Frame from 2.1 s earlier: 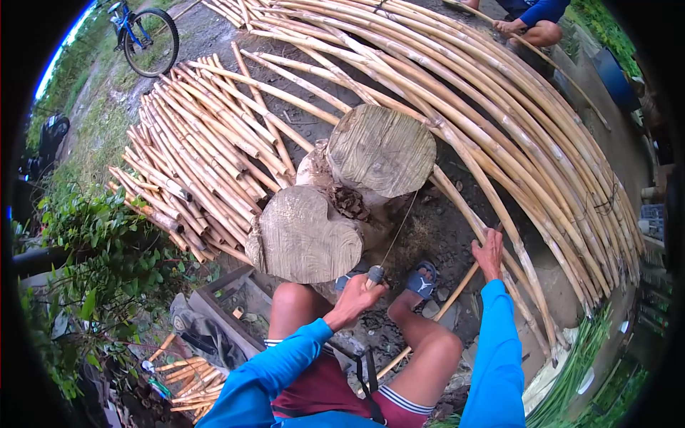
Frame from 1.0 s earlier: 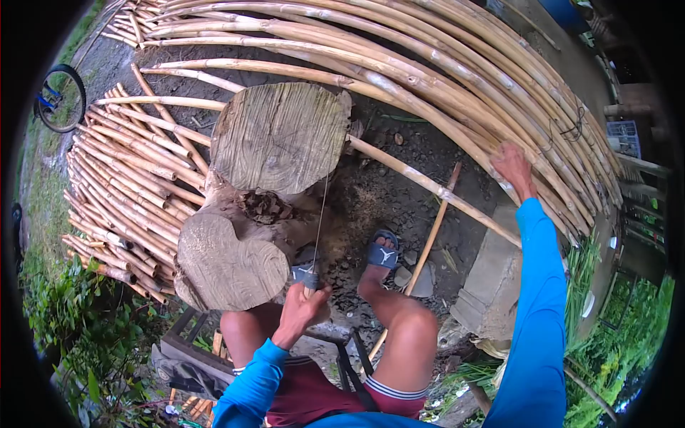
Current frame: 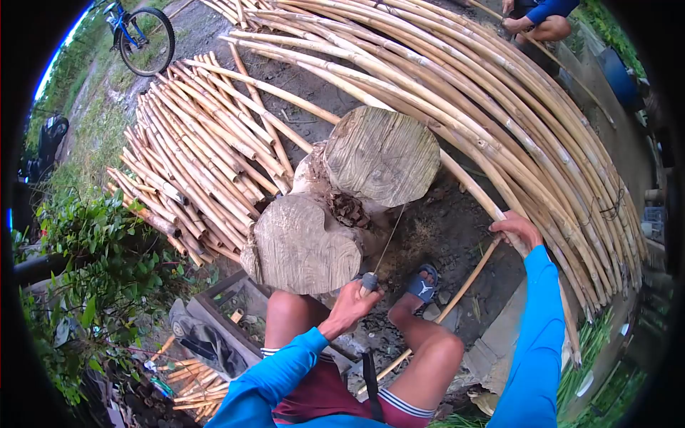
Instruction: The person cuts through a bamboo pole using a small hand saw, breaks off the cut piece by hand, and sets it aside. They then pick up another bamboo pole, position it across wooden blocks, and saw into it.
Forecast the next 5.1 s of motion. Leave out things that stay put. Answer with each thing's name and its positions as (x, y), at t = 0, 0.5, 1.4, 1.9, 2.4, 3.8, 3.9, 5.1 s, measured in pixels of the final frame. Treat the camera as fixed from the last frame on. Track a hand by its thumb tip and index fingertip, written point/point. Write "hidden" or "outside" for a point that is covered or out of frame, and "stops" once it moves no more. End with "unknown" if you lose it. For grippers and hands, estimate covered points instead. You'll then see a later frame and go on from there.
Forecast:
small hand saw: (384, 253) (360, 243) (383, 294) (352, 302) (351, 286) (396, 290) (395, 292) (398, 300)
long bamboo pole: (447, 163) (459, 150) (365, 279) (419, 319) (430, 325) (363, 289) (356, 286) (403, 292)
left hand: (381, 293)/(374, 296) (371, 295)/(370, 299) (367, 328)/(365, 319) (363, 326)/(359, 323) (353, 315)/(361, 311) (376, 327)/(366, 330) (374, 328)/(363, 331) (381, 340)/(373, 341)
right hand: (493, 227)/(499, 229) (538, 261)/(541, 262) (484, 363)/(490, 352) (487, 359)/(492, 351) (484, 356)/(491, 348) (454, 348)/(463, 338) (440, 341)/(450, 331) (424, 326)/(440, 314)

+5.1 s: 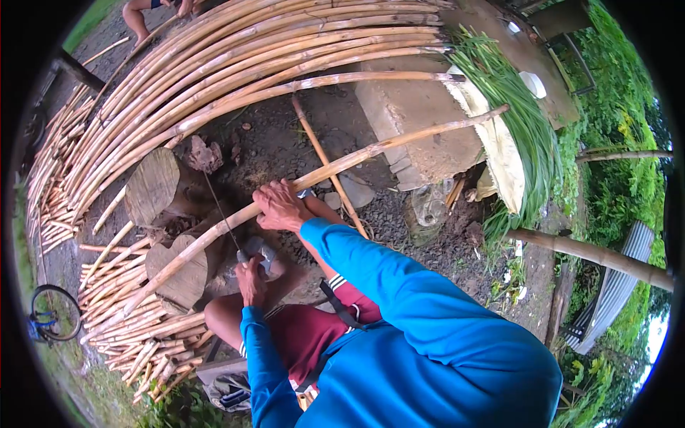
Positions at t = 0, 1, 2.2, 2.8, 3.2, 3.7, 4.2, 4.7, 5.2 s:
small hand saw: (228, 227) (242, 245) (254, 241) (249, 243) (252, 245) (243, 247) (242, 246) (245, 252) (243, 243)
long bamboo pole: (236, 219) (221, 238) (242, 228) (237, 229) stops
left hand: (257, 256)/(261, 263) (271, 270)/(279, 281) (294, 287)/(285, 273) (277, 275)/(285, 283) (279, 279)/(280, 282) (269, 280)/(275, 282) (266, 280)/(265, 280) (266, 279)/(268, 281) (269, 275)/(279, 279)
right hand: (261, 216)/(260, 198) (239, 221)/(260, 213) (248, 223)/(264, 214) (245, 224)/(265, 214) (245, 222)/(266, 214) (237, 227)/(258, 217) stops

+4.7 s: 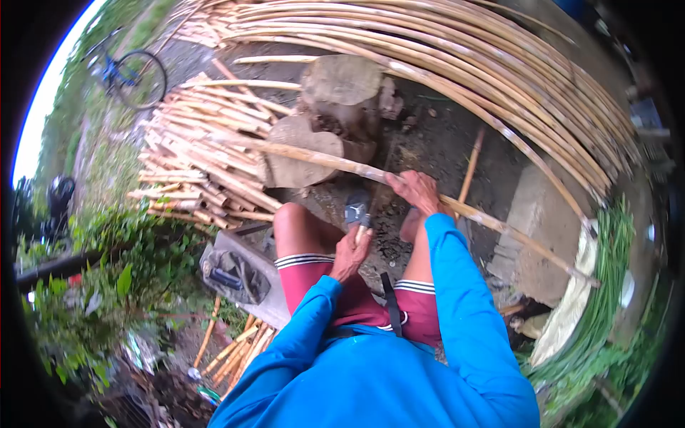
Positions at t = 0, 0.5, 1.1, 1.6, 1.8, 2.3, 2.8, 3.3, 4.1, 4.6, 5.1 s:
small hand saw: (375, 198) (380, 191) (378, 198) (380, 191) (385, 181) (383, 181) (370, 190) (373, 190) (367, 199) (363, 209) (369, 197)
left hand: (370, 232)/(365, 234) (376, 231)/(375, 241) (370, 235)/(366, 248) (370, 232)/(363, 238) (378, 223)/(371, 227) (380, 221)/(373, 232) (366, 234)/(361, 245) (366, 234)/(358, 245) (362, 241)/(357, 252) (360, 246)/(352, 257) (366, 232)/(358, 245)
right hand: (387, 176)/(402, 187) (390, 179)/(405, 184) (390, 181)/(408, 189) (393, 191)/(406, 187) (396, 192)/(405, 184) (404, 190)/(414, 184) stops

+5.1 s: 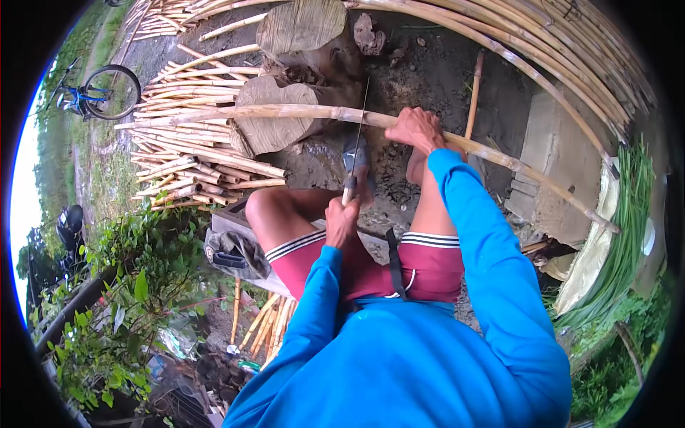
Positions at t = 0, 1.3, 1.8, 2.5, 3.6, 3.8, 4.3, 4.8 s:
small hand saw: (358, 144) (362, 131) (354, 161) (356, 153) (364, 117) (362, 128) (355, 115) (355, 126)
left hand: (360, 184)/(355, 199) (363, 187)/(359, 193) (354, 203)/(349, 212) (353, 198)/(350, 209) (362, 167)/(355, 183) (361, 174)/(355, 187) (351, 165)/(349, 174) (355, 180)/(355, 187)

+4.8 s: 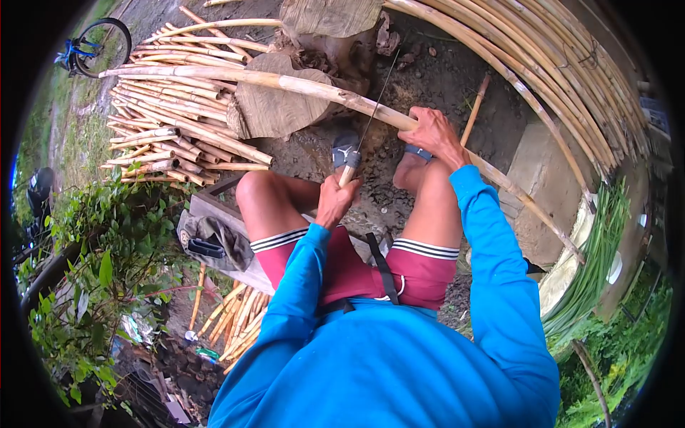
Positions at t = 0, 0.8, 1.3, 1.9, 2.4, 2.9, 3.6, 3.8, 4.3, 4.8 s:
small hand saw: (367, 126) (365, 126) (361, 130) (353, 148) (359, 135) (350, 155) (358, 137) (363, 125) (366, 121) (347, 157)
left hand: (358, 182)/(355, 188) (358, 177)/(348, 181) (353, 182)/(348, 186) (346, 197)/(336, 204) (352, 188)/(346, 189) (342, 206)/(334, 215) (349, 200)/(340, 203) (346, 190)/(336, 196) (350, 197)/(350, 185) (342, 207)/(337, 211)
right hand: (403, 133)/(414, 123) (376, 107)/(401, 122) (373, 107)/(400, 120) (375, 109)/(398, 120) (376, 113)/(399, 123) (403, 131)/(410, 126) stops

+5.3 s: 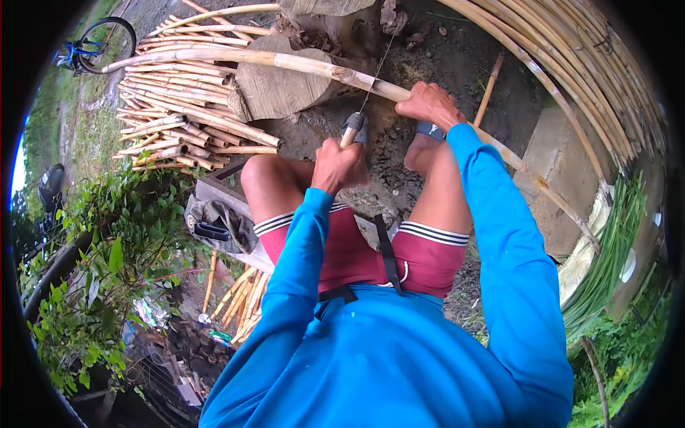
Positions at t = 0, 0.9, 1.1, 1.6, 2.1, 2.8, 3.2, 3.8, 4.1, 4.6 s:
small hand saw: (368, 93) (357, 131) (375, 89) (357, 131) (356, 127) (370, 90) (365, 94) (372, 86) (362, 99) (367, 104)
left hand: (356, 166)/(355, 160) (345, 184)/(338, 189) (361, 160)/(354, 159) (346, 182)/(341, 182) (343, 176)/(336, 181) (368, 141)/(361, 146) (357, 152)/(345, 161) (356, 147)/(348, 150) (355, 153)/(350, 158) (348, 169)/(342, 169)

